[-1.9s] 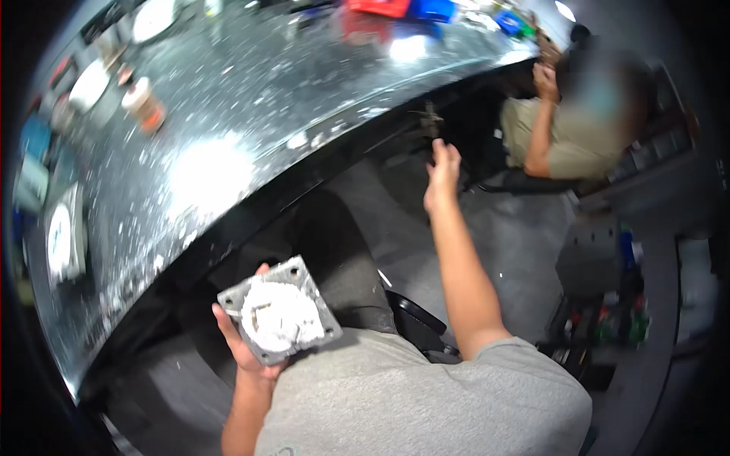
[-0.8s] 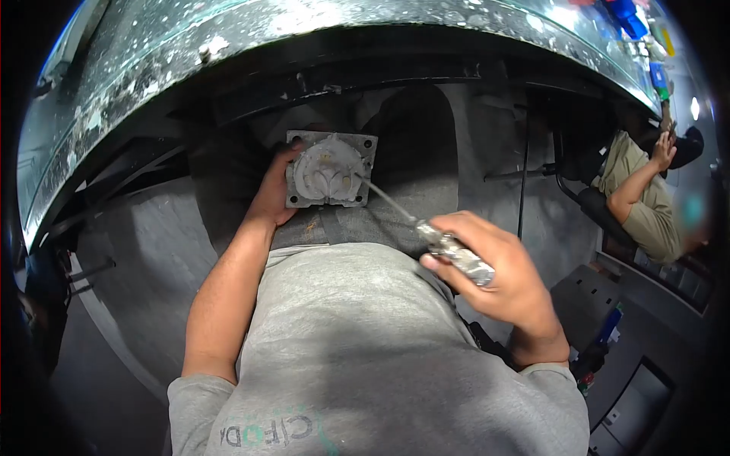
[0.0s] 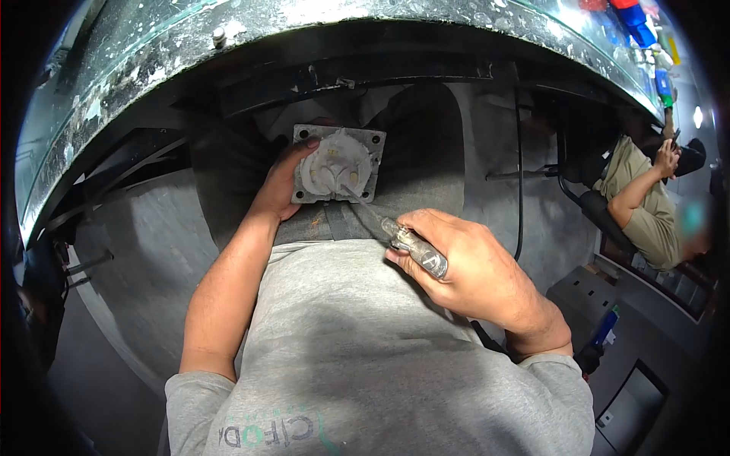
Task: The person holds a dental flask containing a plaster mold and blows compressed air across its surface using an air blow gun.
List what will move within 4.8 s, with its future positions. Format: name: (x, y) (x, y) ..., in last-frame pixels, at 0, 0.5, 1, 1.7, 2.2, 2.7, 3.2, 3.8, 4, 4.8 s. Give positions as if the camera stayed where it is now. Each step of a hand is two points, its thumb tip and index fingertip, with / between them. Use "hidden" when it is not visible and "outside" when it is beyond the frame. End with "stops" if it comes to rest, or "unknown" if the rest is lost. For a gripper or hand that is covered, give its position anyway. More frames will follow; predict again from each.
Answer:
metal dental flask half with raised white plaster mold: (338, 165) (337, 165) (337, 165) (336, 165) (336, 164) (336, 165) (336, 164) (336, 163) (337, 163) (297, 184)
metal air blow gun with long nozzle: (406, 237) (409, 238) (397, 245) (385, 237) (382, 223) (388, 213) (385, 218) (384, 226) (384, 234) (574, 304)
left hand: (311, 140)/(331, 138) (310, 137)/(331, 136) (310, 137)/(330, 137) (310, 137)/(332, 137) (307, 136)/(334, 138) (307, 135)/(335, 139) (307, 132)/(336, 139) (306, 131)/(338, 138) (306, 132)/(337, 139) (159, 171)/(254, 102)
right hand: (396, 254)/(404, 230) (396, 259)/(406, 236) (386, 260)/(396, 236) (374, 252)/(383, 227) (369, 242)/(376, 215) (375, 232)/(382, 206) (369, 232)/(379, 209) (367, 240)/(375, 217) (368, 250)/(376, 228) (531, 346)/(537, 284)

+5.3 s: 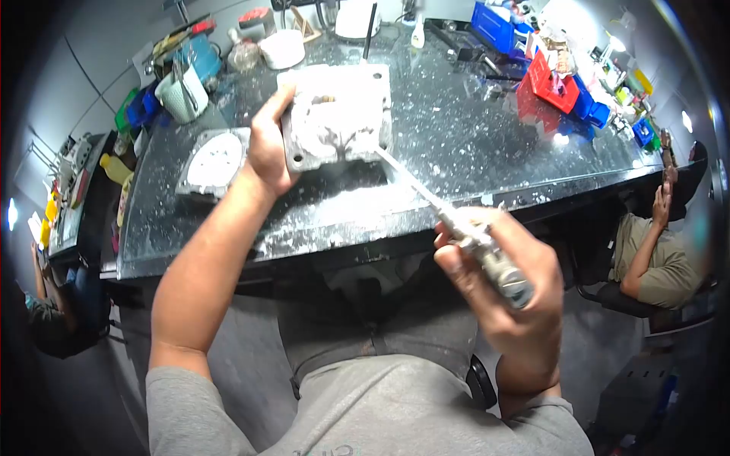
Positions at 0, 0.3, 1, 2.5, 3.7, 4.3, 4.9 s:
metal air blow gun with long nozzle: (473, 242) (416, 212) (406, 205) (394, 169) (385, 166) (406, 167) (401, 171)
right hand: (437, 263)/(447, 227) (395, 234)/(397, 193) (398, 232)/(389, 192) (382, 199)/(382, 166) (382, 191)/(370, 168) (392, 187)/(389, 165) (396, 192)/(389, 174)

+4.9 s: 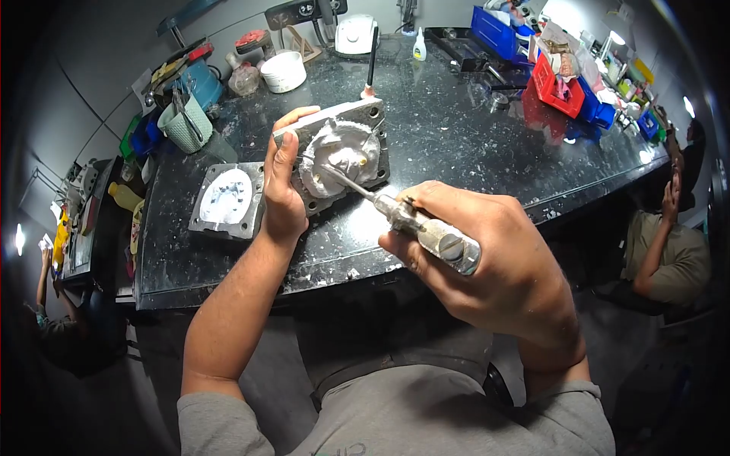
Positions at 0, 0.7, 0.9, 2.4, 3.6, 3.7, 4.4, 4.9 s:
metal air blow gun with long nozzle: (413, 221) (421, 225) (427, 225) (447, 211) (453, 209) (448, 209) (438, 215) (437, 202)
left hand: (284, 130)/(316, 109) (279, 127)/(313, 107) (278, 127)/(312, 108) (267, 125)/(305, 109) stops
right hand: (409, 242)/(402, 226) (408, 247)/(409, 228) (409, 248)/(413, 228) (427, 229)/(432, 218) (434, 229)/(437, 214) (429, 228)/(433, 213) (420, 231)/(419, 217) (415, 216)/(420, 203)

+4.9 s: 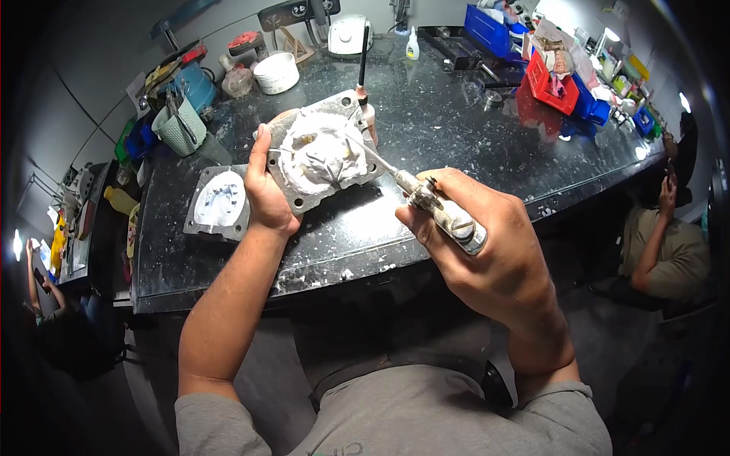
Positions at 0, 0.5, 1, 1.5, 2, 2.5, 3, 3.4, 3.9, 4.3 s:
metal air blow gun with long nozzle: (429, 201) (423, 203) (420, 200) (421, 205) (415, 203) (408, 200) (389, 212) (386, 214) stops
right hand: (407, 216)/(412, 202) (403, 220)/(409, 210) (396, 218)/(407, 207) (399, 223)/(406, 211) (394, 222)/(398, 210) (391, 220)/(386, 199) (381, 230)/(371, 206) (377, 235)/(368, 211) (376, 234)/(371, 212) (376, 237)/(369, 219)

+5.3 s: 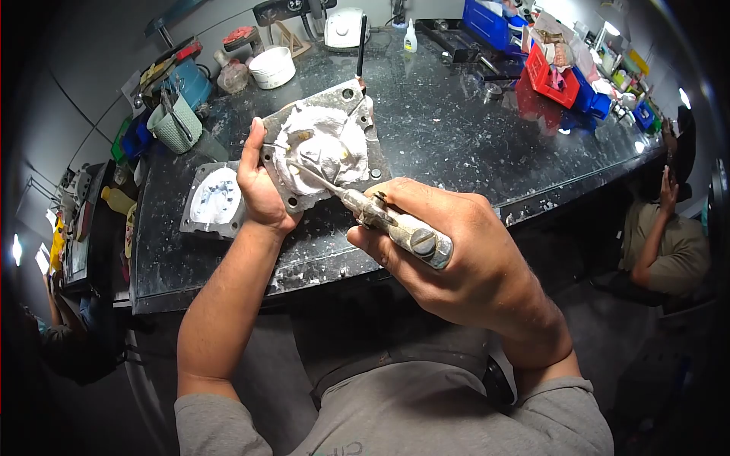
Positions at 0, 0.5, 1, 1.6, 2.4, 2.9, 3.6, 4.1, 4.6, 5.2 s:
metal air blow gun with long nozzle: (380, 217) (394, 222) (400, 219) (399, 217) (393, 221) (393, 223) (401, 229) (398, 226) (399, 221) (415, 207)
right hand: (369, 240)/(365, 221) (375, 249)/(374, 230) (374, 247)/(376, 228) (380, 240)/(378, 224) (380, 242)/(378, 226) (380, 248)/(379, 229) (386, 252)/(386, 241) (379, 248)/(379, 233) (377, 242)/(386, 227) (392, 230)/(393, 210)

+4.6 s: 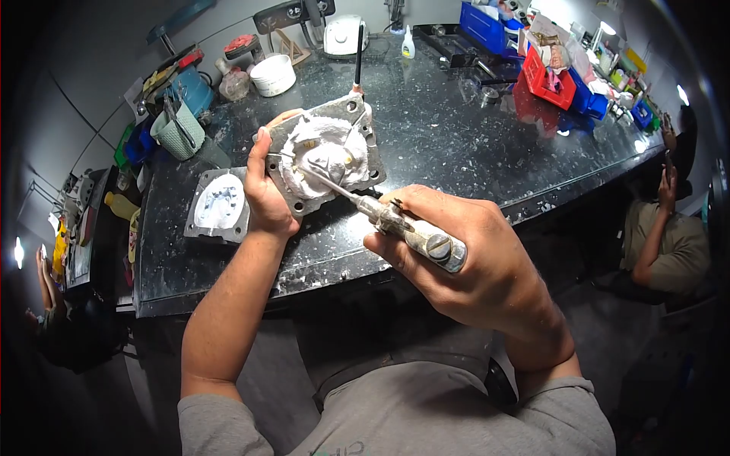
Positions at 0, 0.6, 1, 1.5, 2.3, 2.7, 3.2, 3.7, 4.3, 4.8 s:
metal air blow gun with long nozzle: (396, 223) (411, 210) (413, 225) (416, 216) (416, 210) (409, 215) (404, 219) (384, 224) stops
right hand: (375, 244)/(383, 230) (389, 232)/(390, 213) (393, 245)/(394, 221) (396, 237)/(396, 212) (401, 230)/(395, 209) (397, 233)/(390, 216) (381, 243)/(387, 224) (367, 243)/(370, 225) stops

